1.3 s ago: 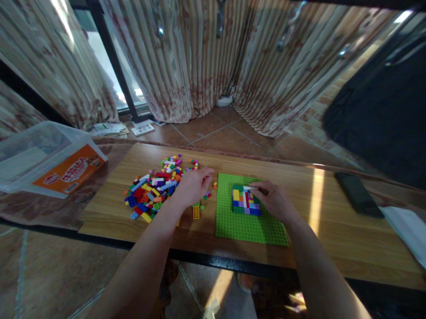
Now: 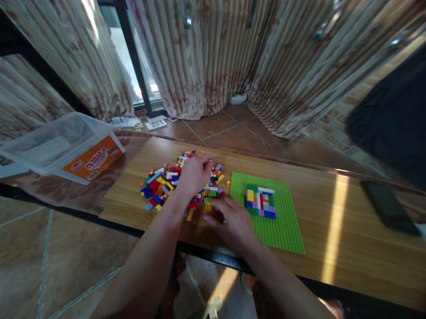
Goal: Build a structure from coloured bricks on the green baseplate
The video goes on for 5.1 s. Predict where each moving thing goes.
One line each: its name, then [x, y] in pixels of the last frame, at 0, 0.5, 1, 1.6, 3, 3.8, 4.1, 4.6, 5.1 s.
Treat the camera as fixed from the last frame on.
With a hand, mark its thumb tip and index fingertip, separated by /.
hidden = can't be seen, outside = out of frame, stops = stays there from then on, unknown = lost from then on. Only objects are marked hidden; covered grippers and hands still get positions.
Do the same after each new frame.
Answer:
yellow brick: [208, 207] [210, 204] [268, 195] [267, 194] [261, 191] stops
left hand: [210, 163]/[216, 160] [212, 165]/[217, 160] [213, 166]/[218, 162] [213, 168]/[218, 163] [214, 168]/[220, 166] [215, 169]/[220, 167] [212, 168]/[218, 163] [214, 168]/[220, 166] [215, 169]/[220, 168]
right hand: [205, 215]/[208, 205] [213, 210]/[207, 199] [271, 190]/[266, 196] [267, 198]/[268, 194] [263, 186]/[263, 190] [279, 181]/[269, 185] [295, 177]/[282, 180] [262, 190]/[259, 188] [263, 191]/[258, 188]

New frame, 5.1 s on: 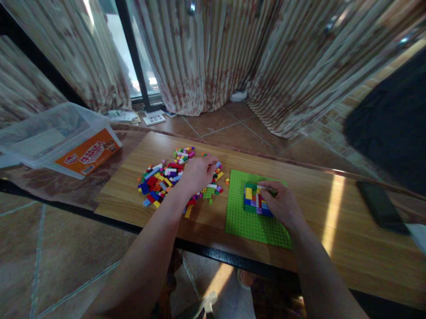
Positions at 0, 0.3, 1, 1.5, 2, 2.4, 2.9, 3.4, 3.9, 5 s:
lime green brick: [208, 196] [208, 196] [208, 196] [208, 197] [208, 200] [212, 193] [259, 187] [257, 189] [256, 191] [253, 190]
right hand: [262, 189]/[257, 186] [262, 189]/[256, 186] [213, 202]/[212, 195] [206, 199]/[206, 197] [203, 205]/[202, 198] [212, 197]/[208, 193] [261, 190]/[259, 185] [257, 193]/[259, 189] [255, 193]/[255, 190] [253, 193]/[254, 191]

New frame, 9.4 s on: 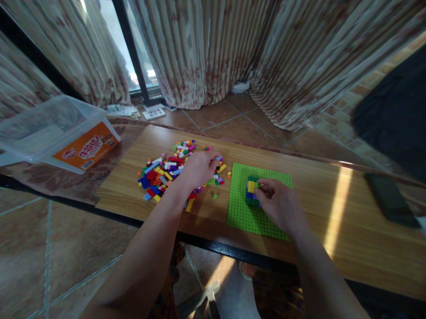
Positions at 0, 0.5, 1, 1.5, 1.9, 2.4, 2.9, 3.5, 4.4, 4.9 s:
lime green brick: [256, 185] [256, 185] [257, 185] [257, 185] [257, 186] [257, 186] [256, 185] [248, 188] stops
right hand: [256, 190]/[256, 184] [257, 189]/[255, 184] [256, 188]/[256, 184] [258, 190]/[256, 184] [256, 191]/[255, 186] [255, 192]/[256, 183] [257, 190]/[256, 182] [256, 188]/[252, 174] [254, 179]/[250, 175] [252, 178]/[246, 176]

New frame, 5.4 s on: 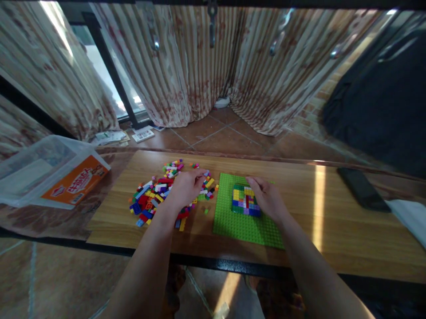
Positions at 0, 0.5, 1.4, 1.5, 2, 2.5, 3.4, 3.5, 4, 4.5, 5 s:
small red brick: hidden hidden hidden hidden hidden [184, 192] [246, 187] [258, 188] [263, 190] [255, 194] [254, 196]
left hand: [204, 178]/[209, 174] [183, 168]/[186, 163] [186, 170]/[189, 164] [184, 170]/[187, 164] [89, 160]/[92, 154] [38, 180]/[33, 177] [71, 173]/[66, 171] [87, 170]/[84, 166] [172, 163]/[172, 160] [207, 177]/[206, 175] [227, 195]/[231, 193]
right hand: [250, 180]/[243, 182] [240, 194]/[237, 188] [248, 185]/[242, 185] [231, 196]/[226, 196] [187, 217]/[182, 217] [186, 196]/[186, 189] [247, 189]/[248, 184] [259, 191]/[260, 186] [261, 191]/[258, 188] [256, 196]/[252, 195] [253, 198]/[252, 195]

